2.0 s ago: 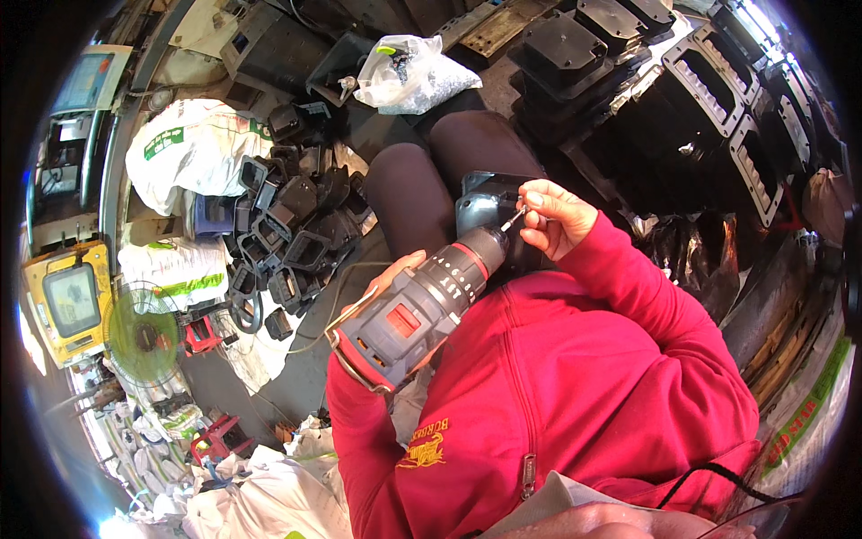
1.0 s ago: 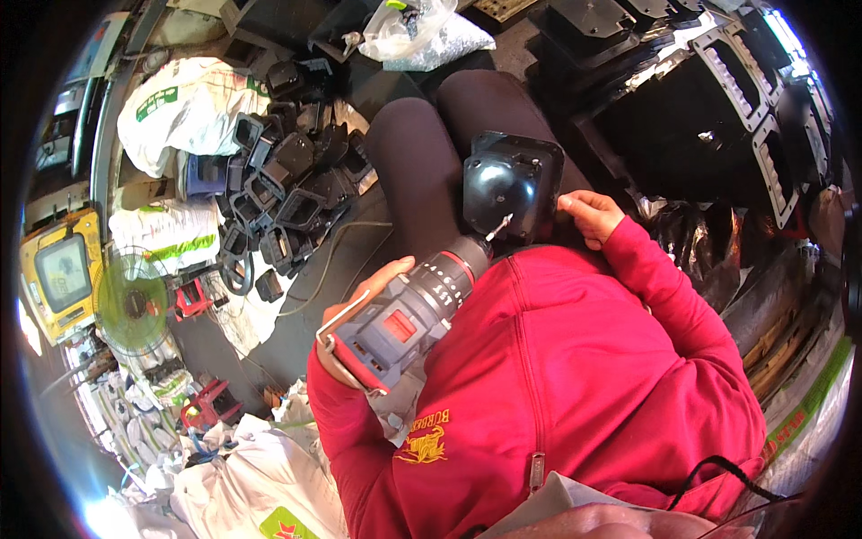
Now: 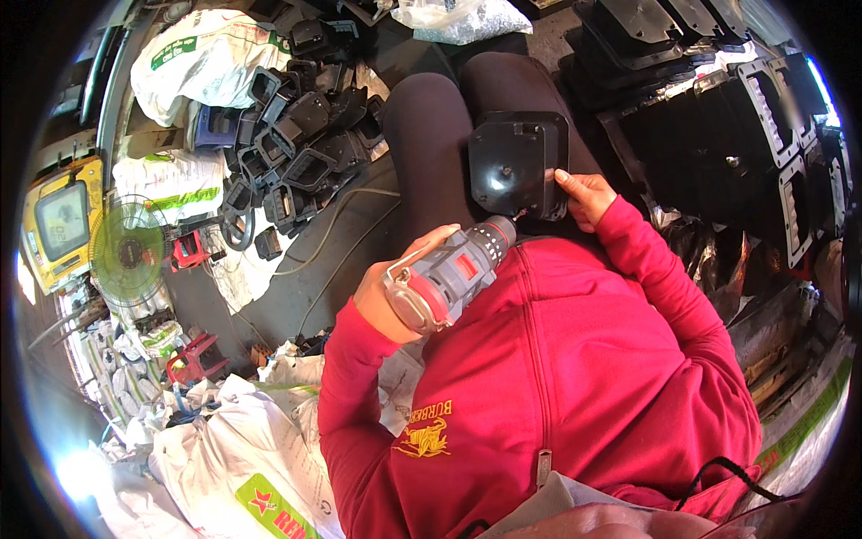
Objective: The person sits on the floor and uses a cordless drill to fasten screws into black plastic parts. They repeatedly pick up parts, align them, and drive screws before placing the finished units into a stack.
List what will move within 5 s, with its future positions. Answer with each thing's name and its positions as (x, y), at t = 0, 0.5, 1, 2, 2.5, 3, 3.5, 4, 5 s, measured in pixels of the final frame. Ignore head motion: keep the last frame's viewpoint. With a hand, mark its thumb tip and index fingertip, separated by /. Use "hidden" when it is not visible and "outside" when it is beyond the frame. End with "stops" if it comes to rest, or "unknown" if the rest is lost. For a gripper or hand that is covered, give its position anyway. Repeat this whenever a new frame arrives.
grey and red cordless drill: (453, 274) (477, 278) (463, 261) (460, 270) (449, 269) (471, 286) (417, 222) (427, 199) (436, 209)
small silver screw: hidden hidden hidden hidden (558, 188) (547, 185) (509, 137) (516, 128) (526, 142)
left hand: (450, 305)/(451, 234) (490, 316)/(476, 233) (472, 288)/(469, 230) (461, 282)/(464, 221) (460, 302)/(454, 221) (458, 287)/(473, 224) (434, 256)/(421, 177) (429, 222)/(433, 151) (451, 214)/(449, 174)
right hand: (558, 169)/(547, 191) (557, 168)/(558, 201) (553, 164)/(561, 194) (587, 166)/(544, 178) (574, 176)/(558, 173) (559, 172)/(544, 168) (560, 114)/(554, 131) (539, 114)/(544, 134) (537, 131)/(541, 145)

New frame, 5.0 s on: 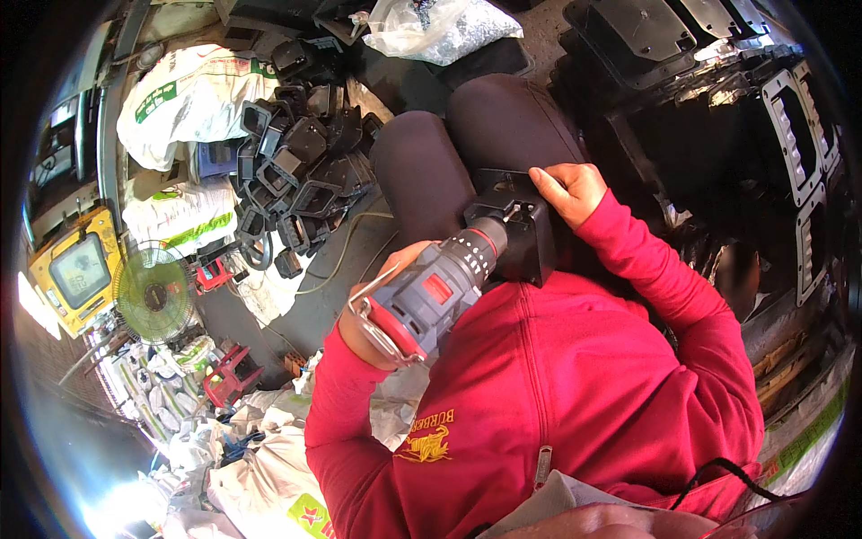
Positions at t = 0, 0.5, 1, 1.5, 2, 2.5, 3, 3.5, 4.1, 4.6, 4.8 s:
grey and red cordless drill: (428, 292) (427, 272) (462, 309) (443, 323) (423, 338) (412, 344) (414, 341) (412, 347) (458, 337) (468, 330) (478, 334)
black plastic housing: (513, 224) (511, 218) (505, 241) (505, 241) (505, 241) (505, 241) (505, 241) (505, 241) (496, 243) (499, 237) (499, 236)
small silver screw: hidden hidden hidden hidden (544, 236) (541, 259) (533, 255) (519, 279) (518, 284) hidden hidden
left hand: (441, 303)/(439, 248) (441, 301)/(428, 238) (472, 342)/(461, 260) (462, 342)/(446, 284) (449, 379)/(429, 301) (433, 364)/(424, 322) (446, 378)/(421, 309) (432, 370)/(412, 320) (466, 373)/(459, 305) (477, 355)/(469, 295) (479, 365)/(469, 302)
right hand: (532, 175)/(539, 183) (527, 160)/(534, 167) (653, 161)/(562, 154) (597, 188)/(543, 178) (561, 227)/(544, 213) (555, 255)/(538, 237) (548, 246)/(532, 232) (563, 212)/(582, 157) (527, 223)/(524, 180) (528, 226)/(529, 178) (523, 231)/(528, 186)

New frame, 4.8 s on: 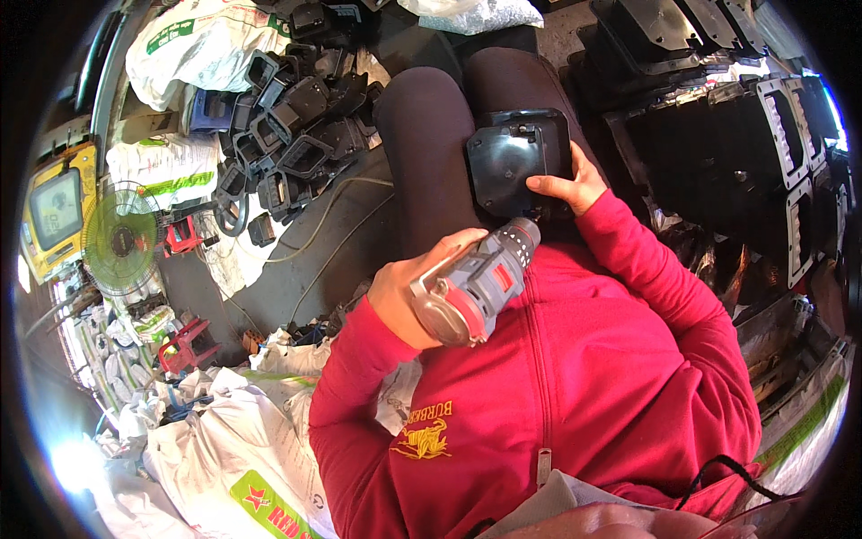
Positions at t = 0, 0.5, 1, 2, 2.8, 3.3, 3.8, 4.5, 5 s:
grey and red cordless drill: (478, 280) (489, 265) (481, 267) (459, 235) stops
black plastic housing: (519, 164) (521, 153) (572, 111) (222, 136) hidden hidden hidden hidden hidden
black plastic housing: hidden hidden hidden hidden hidden (835, 210) (585, 160) (540, 148) (540, 148)
left hand: (476, 317)/(475, 239) (487, 263)/(500, 230) (479, 301)/(475, 226) (221, 141)/(229, 140) (404, 161)/(409, 153) (401, 63)/(394, 45) outside (465, 1)/outside (562, 64)/(574, 55)
right hand: (532, 183)/(538, 146) (526, 178)/(535, 143) (591, 136)/(611, 101) (508, 132)/(500, 131) unknown

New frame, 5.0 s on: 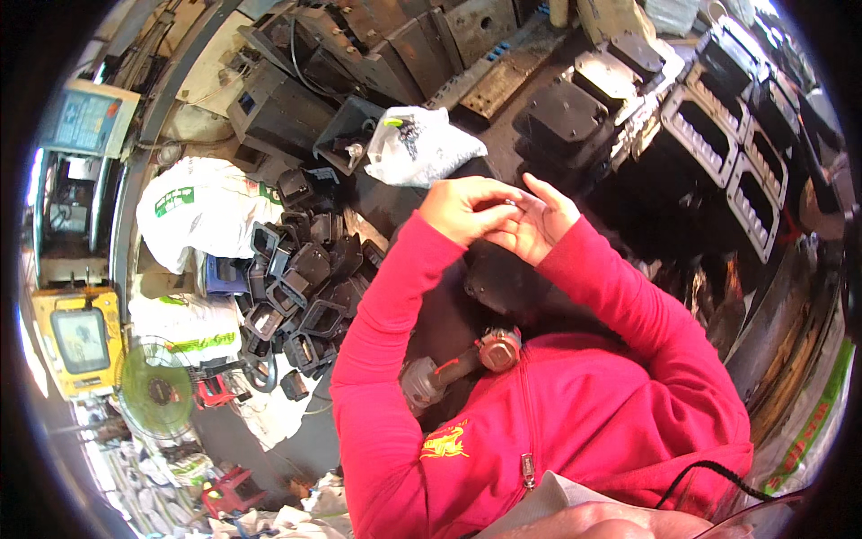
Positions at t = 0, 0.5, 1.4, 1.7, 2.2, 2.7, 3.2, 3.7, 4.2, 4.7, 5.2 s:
grey and red cordless drill: (462, 364) (462, 364) (462, 364) (483, 363) (405, 410) (457, 392) (445, 387) (452, 393) (455, 385) (462, 368) (481, 378)
black plastic housing: (506, 280) (506, 280) (506, 280) (506, 280) (506, 280) (506, 280) (506, 280) (506, 280) (506, 280) (523, 278) (524, 295)
handful of silver screws: (519, 209) (528, 283) hidden hidden (653, 255) (570, 305) (565, 309) hidden hidden hidden hidden
left hand: (501, 207)/(508, 193) (518, 283)/(533, 270) (453, 348)/(461, 308) (465, 389)/(470, 348) (416, 444)/(383, 387) (449, 398)/(438, 339) (441, 412)/(429, 341) (435, 392)/(433, 345) (430, 395)/(434, 339) (467, 384)/(447, 326) (481, 400)/(473, 333)
right hand: (531, 176)/(491, 187) (530, 238)/(489, 246) (515, 331)/(498, 340) (563, 275)/(544, 273) (638, 228)/(626, 221) (551, 277)/(537, 278) (544, 282)/(532, 285) (538, 291)/(529, 295) (587, 247)/(574, 259) (537, 251)/(541, 269) (537, 273)/(554, 282)

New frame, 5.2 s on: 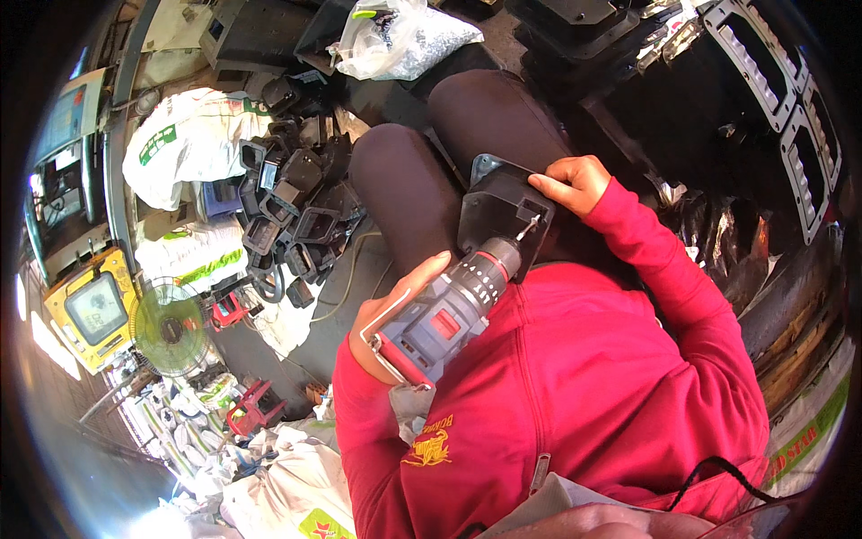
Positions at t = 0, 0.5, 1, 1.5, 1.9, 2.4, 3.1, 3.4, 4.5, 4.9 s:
grey and red cordless drill: (443, 315) (465, 324) (473, 325) (449, 311) (444, 312) (421, 309) (438, 334) (425, 320) (449, 317) (450, 308)
black plastic housing: (506, 213) (510, 214) (508, 219) (512, 217) (486, 210) (486, 210) (486, 210) (486, 210) (509, 218) (510, 219)
handful of silver screws: hidden hidden hidden hidden (586, 208) (568, 226) (574, 232) (570, 226) hidden hidden
small silver screw: hidden hidden hidden hidden hidden (538, 195) (531, 207) (531, 196) (526, 219) (526, 218)
left hand: (449, 335)/(438, 259) (466, 343)/(462, 264) (483, 345)/(470, 269) (455, 326)/(451, 264) (458, 344)/(445, 260) (451, 340)/(423, 254) (444, 329)/(427, 265) (439, 332)/(415, 263) (448, 314)/(445, 265) (450, 303)/(455, 276)
right hand: (532, 182)/(555, 194) (535, 188)/(559, 203) (529, 193)/(551, 207) (540, 189)/(554, 193) (596, 149)/(537, 155) (557, 185)/(519, 179) (543, 195)/(524, 189) (556, 184)/(531, 175) (527, 190)/(542, 207) (525, 191)/(540, 206)

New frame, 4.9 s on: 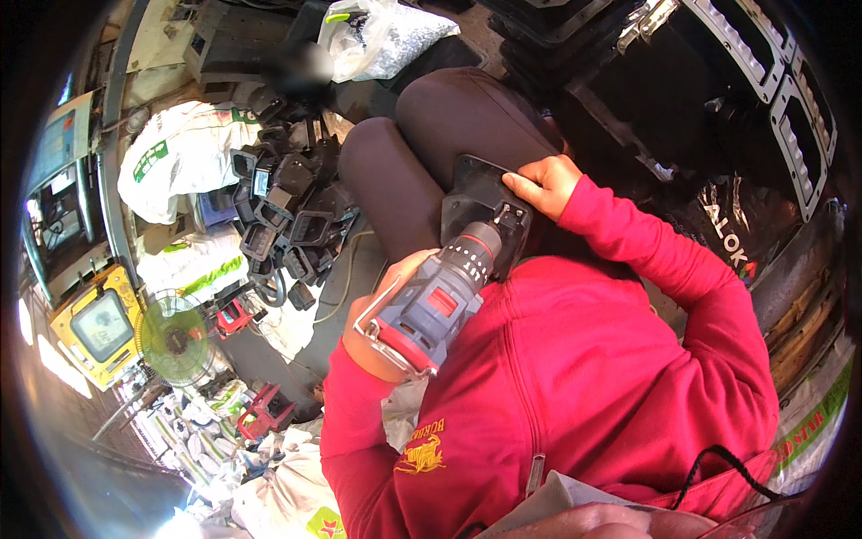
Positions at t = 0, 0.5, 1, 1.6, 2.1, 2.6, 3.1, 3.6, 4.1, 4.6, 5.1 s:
grey and red cordless drill: (432, 303) (394, 328) (395, 316) (388, 311) (393, 314) (400, 325) (396, 322) (405, 334) (418, 313) (424, 312) (440, 312)
black plastic housing: (489, 210) (496, 234) (464, 206) (464, 206) (464, 206) (464, 206) (488, 208) (504, 222) (497, 224) (495, 228) (496, 231)
small silver screw: hidden hidden hidden (503, 192) (504, 207) (512, 222) (509, 222) (514, 239) (507, 214) (508, 215) (513, 215)
left hand: (433, 298)/(437, 272) (423, 338)/(405, 276) (413, 325)/(396, 272) (428, 336)/(387, 265) (429, 348)/(390, 269) (419, 332)/(405, 278) (429, 347)/(396, 276) (421, 342)/(414, 295) (439, 331)/(418, 266) (442, 326)/(426, 268) (454, 316)/(436, 266)
right hand: (506, 181)/(524, 195) (445, 188)/(468, 171) (538, 112)/(470, 150) (512, 174)/(481, 174) (511, 193)/(492, 180) (506, 206)/(491, 197) (545, 197)/(555, 209) (523, 167)/(538, 171) (507, 169)/(525, 183) (506, 177)/(521, 190) (505, 176)/(522, 190)

